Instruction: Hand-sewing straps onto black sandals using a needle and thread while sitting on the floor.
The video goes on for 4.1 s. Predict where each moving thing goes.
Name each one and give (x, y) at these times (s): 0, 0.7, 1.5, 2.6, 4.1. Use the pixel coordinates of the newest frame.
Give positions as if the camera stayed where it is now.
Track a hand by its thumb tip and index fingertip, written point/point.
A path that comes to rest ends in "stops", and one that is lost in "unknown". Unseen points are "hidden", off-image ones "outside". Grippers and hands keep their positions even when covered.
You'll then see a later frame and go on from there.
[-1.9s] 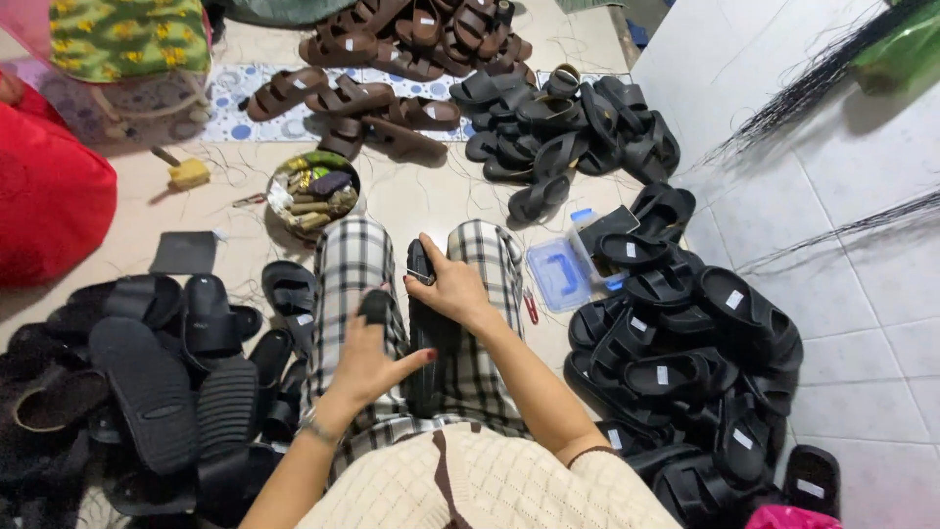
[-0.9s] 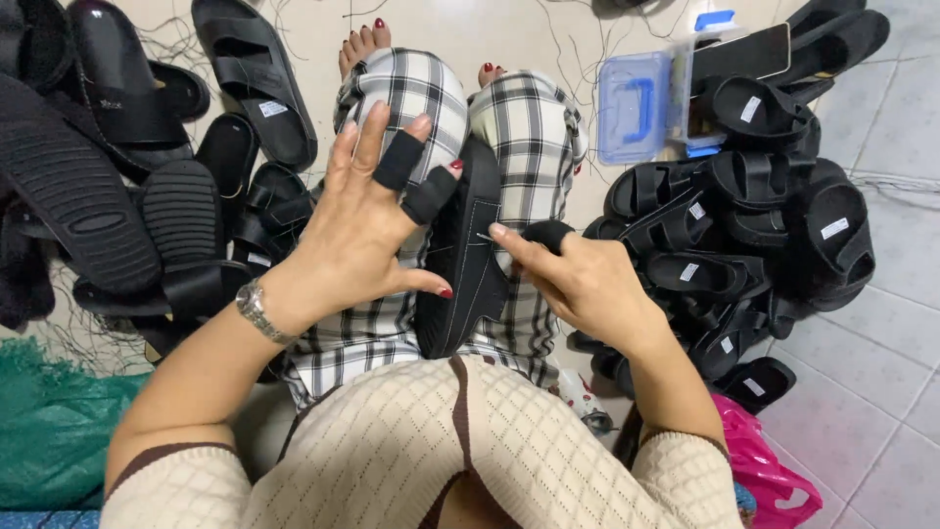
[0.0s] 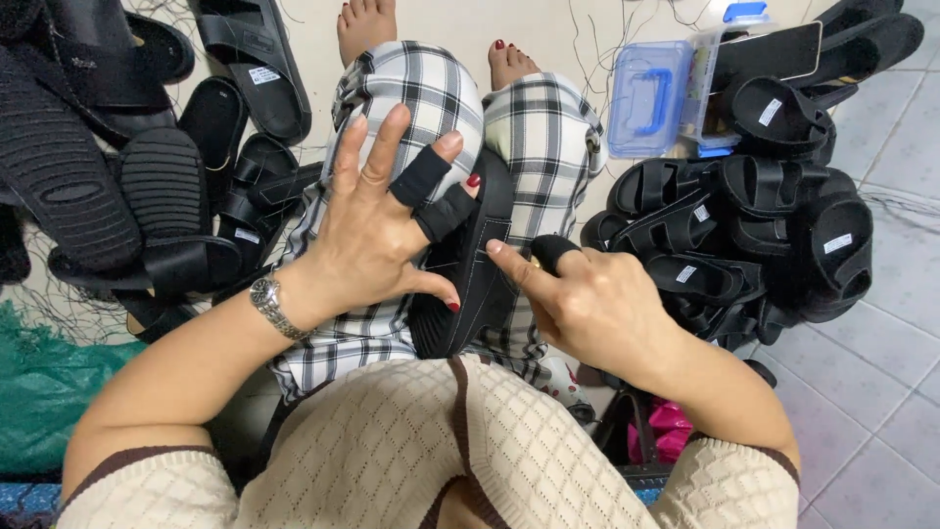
black sandal: (464, 257) (468, 251) (476, 242) (466, 247) (466, 247)
wooden-handled sewing awl: (498, 257) (496, 239) (480, 231) (502, 278) (517, 239)
sewing thread: hidden (464, 254) (459, 239) (463, 236) (392, 229)
left hand: (463, 299)/(481, 187) (427, 287)/(439, 264) (471, 283)/(458, 268) (435, 242)/(433, 231) (262, 159)/(216, 141)
right hand: (540, 291)/(500, 242) (516, 255)/(510, 235) (517, 255)/(496, 227) (529, 255)/(515, 235) (552, 259)/(529, 218)

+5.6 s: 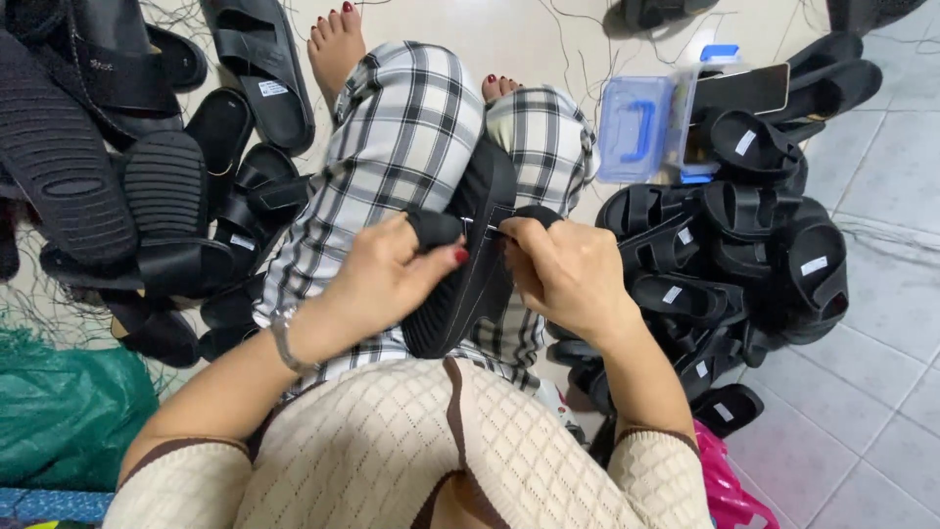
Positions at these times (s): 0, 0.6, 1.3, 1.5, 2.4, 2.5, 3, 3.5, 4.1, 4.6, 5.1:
wooden-handled sewing awl: (496, 229) (550, 263) (716, 230) (584, 235) (596, 208) (541, 239) (508, 227) (507, 229) (490, 222) stops
sewing thread: (467, 228) (501, 236) (627, 217) (514, 227) (443, 225) (443, 227) (453, 227) (453, 229) (446, 226) (458, 213) (463, 216)
left hand: (460, 258)/(455, 228) (466, 279)/(459, 208) (268, 176)/(253, 188) (408, 218)/(379, 229) (334, 248)/(310, 264) (269, 145)/(240, 163) (457, 268)/(478, 145) (458, 268)/(483, 160) (463, 269)/(480, 166) (450, 246)/(459, 217) (457, 247)/(457, 232)
right hand: (514, 240)/(506, 225) (511, 266)/(512, 259) (699, 210)/(706, 191) (566, 238)/(573, 190) (567, 205)/(575, 167) (556, 241)/(535, 204) (536, 250)/(506, 210) (542, 251)/(507, 211) (512, 240)/(493, 210) (513, 236)/(510, 222) (513, 232)/(498, 212)

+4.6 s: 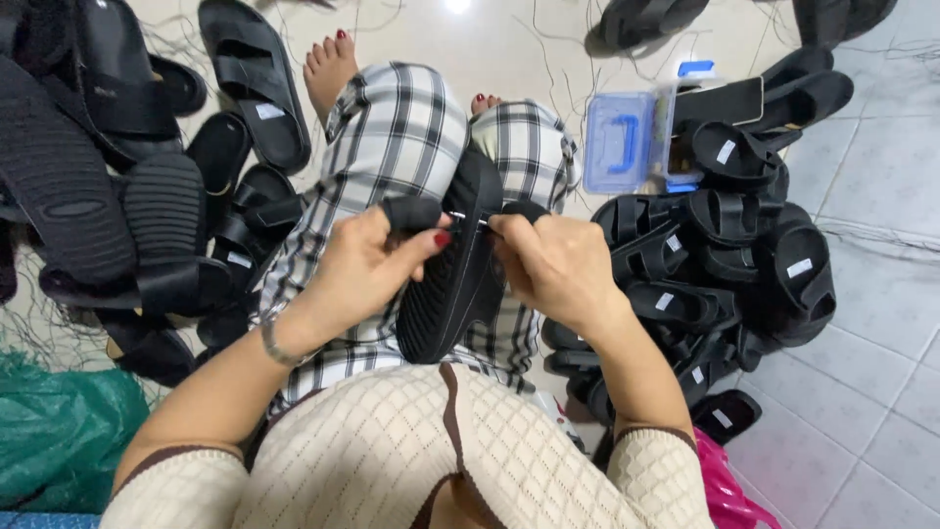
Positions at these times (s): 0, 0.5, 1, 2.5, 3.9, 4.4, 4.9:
wooden-handled sewing awl: (486, 223) (483, 223) (480, 223) (542, 260) (572, 268) (568, 219) (501, 230)
sewing thread: (451, 217) (456, 221) (450, 220) (484, 238) (491, 234) (497, 236) (448, 231)
left hand: (443, 250)/(452, 222) (450, 251)/(451, 236) (438, 237)/(441, 220) (463, 269)/(442, 195) (438, 310)/(447, 307) (409, 304)/(365, 323) (442, 267)/(457, 145)
right hand: (505, 241)/(502, 227) (505, 236)/(490, 217) (508, 241)/(487, 221) (496, 261)/(499, 259) (527, 263)/(523, 271) (532, 210)/(539, 203) (534, 255)/(500, 219)

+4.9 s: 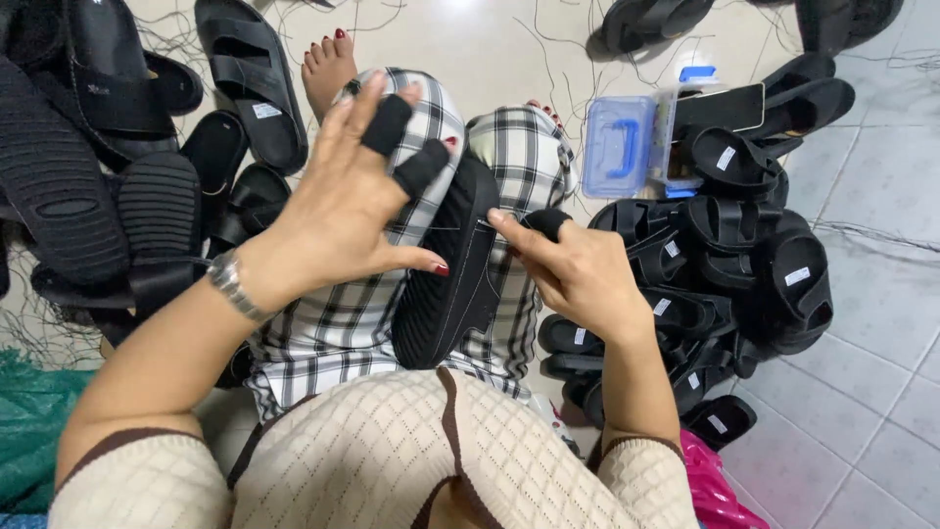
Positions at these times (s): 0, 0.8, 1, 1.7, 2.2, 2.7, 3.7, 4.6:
wooden-handled sewing awl: (496, 228) (492, 216) (482, 216) (556, 252) (631, 226) (587, 256) (620, 261) (576, 257)
sewing thread: (444, 229) (450, 223) (450, 223) (481, 215) (443, 211) (487, 217) stops
left hand: (437, 264)/(451, 144) (447, 242)/(422, 221) (424, 249)/(443, 232) (453, 252)/(416, 167) (419, 237)/(402, 189) (438, 231)/(435, 188) (439, 232)/(442, 200) (430, 238)/(432, 205)
right hand: (529, 253)/(494, 217) (506, 221)/(504, 204) (499, 226)/(500, 215) (515, 256)/(528, 224) (600, 214)/(599, 177) (531, 269)/(540, 272) (563, 270)/(563, 263) (519, 261)/(535, 225)

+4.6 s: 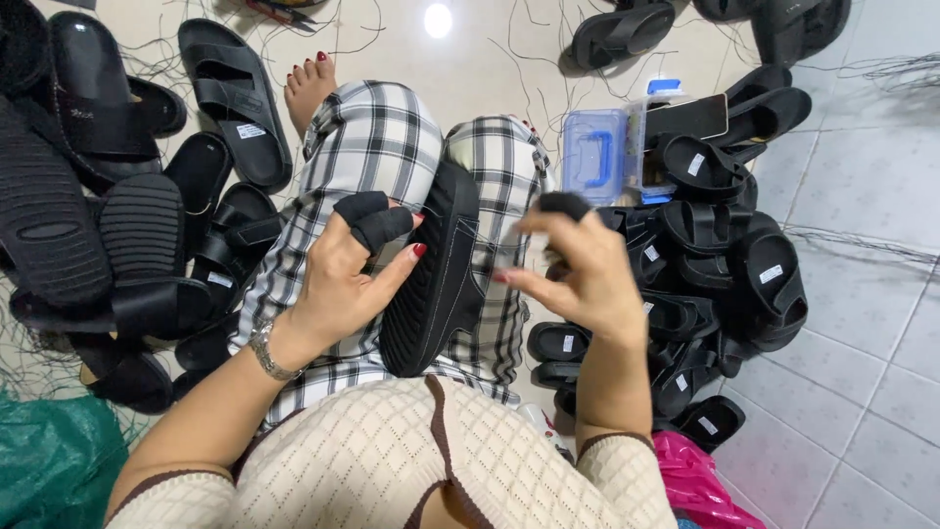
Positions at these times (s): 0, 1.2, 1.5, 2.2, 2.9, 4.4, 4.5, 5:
black sandal: (433, 269) (433, 269) (437, 274) (440, 263) (447, 247) (452, 240) (448, 254) (448, 250)
wooden-handled sewing awl: (558, 264) (537, 255) (555, 204) (505, 195) (549, 227) (479, 222) (476, 230) (470, 225)
sewing thread: (467, 229) (473, 228) (470, 216) (436, 236) (424, 221) (444, 220) (449, 235) (440, 237)
left hand: (417, 250)/(418, 217) (420, 280)/(391, 273) (438, 257)/(402, 236) (432, 291)/(389, 285) (288, 271)/(296, 243) (419, 279)/(420, 268) (420, 262)/(433, 244) (424, 244)/(430, 221)
right hand: (504, 269)/(518, 235) (496, 250)/(500, 243) (522, 204)/(519, 213) (473, 176)/(487, 160) (543, 233)/(529, 191) (498, 236)/(503, 232) (493, 239)/(499, 233) (498, 241)/(482, 226)

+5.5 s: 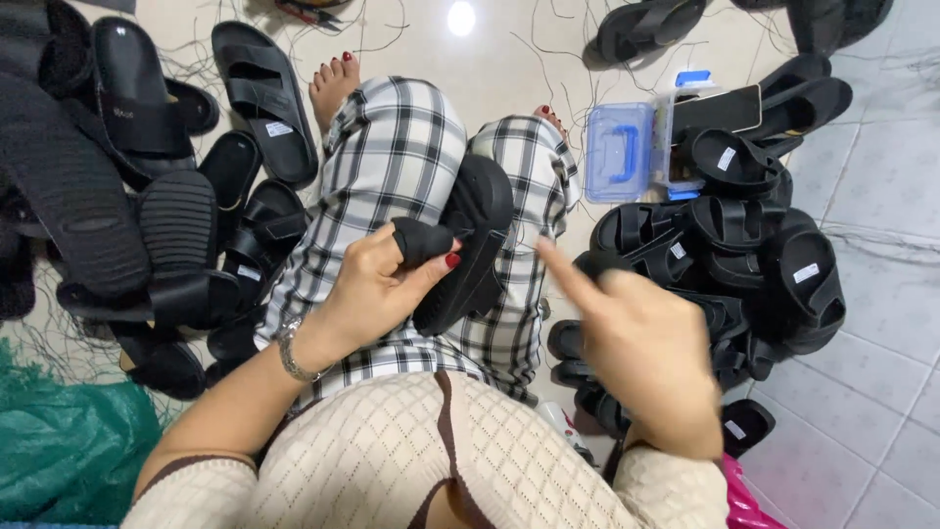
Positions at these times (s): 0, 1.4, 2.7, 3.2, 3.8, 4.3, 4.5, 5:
wooden-handled sewing awl: (555, 262) (545, 259) (499, 234) (480, 225) (490, 227) (546, 264) (560, 301) (756, 264)
sewing thread: (499, 238) (492, 226) (450, 226) (454, 225) (460, 224) (478, 231) (474, 227) (617, 223)
left hand: (446, 264)/(452, 242) (426, 266)/(397, 269) (441, 255)/(457, 147) (456, 256)/(466, 164) (468, 257)/(458, 236) (460, 265)/(440, 196) (457, 255)/(450, 202) (220, 163)/(159, 127)
right hand: (591, 299)/(539, 237) (510, 255)/(515, 220) (534, 259)/(500, 221) (504, 241)/(484, 218) (509, 243)/(503, 229) (511, 277)/(517, 274) (546, 300)/(542, 298) (718, 219)/(728, 209)

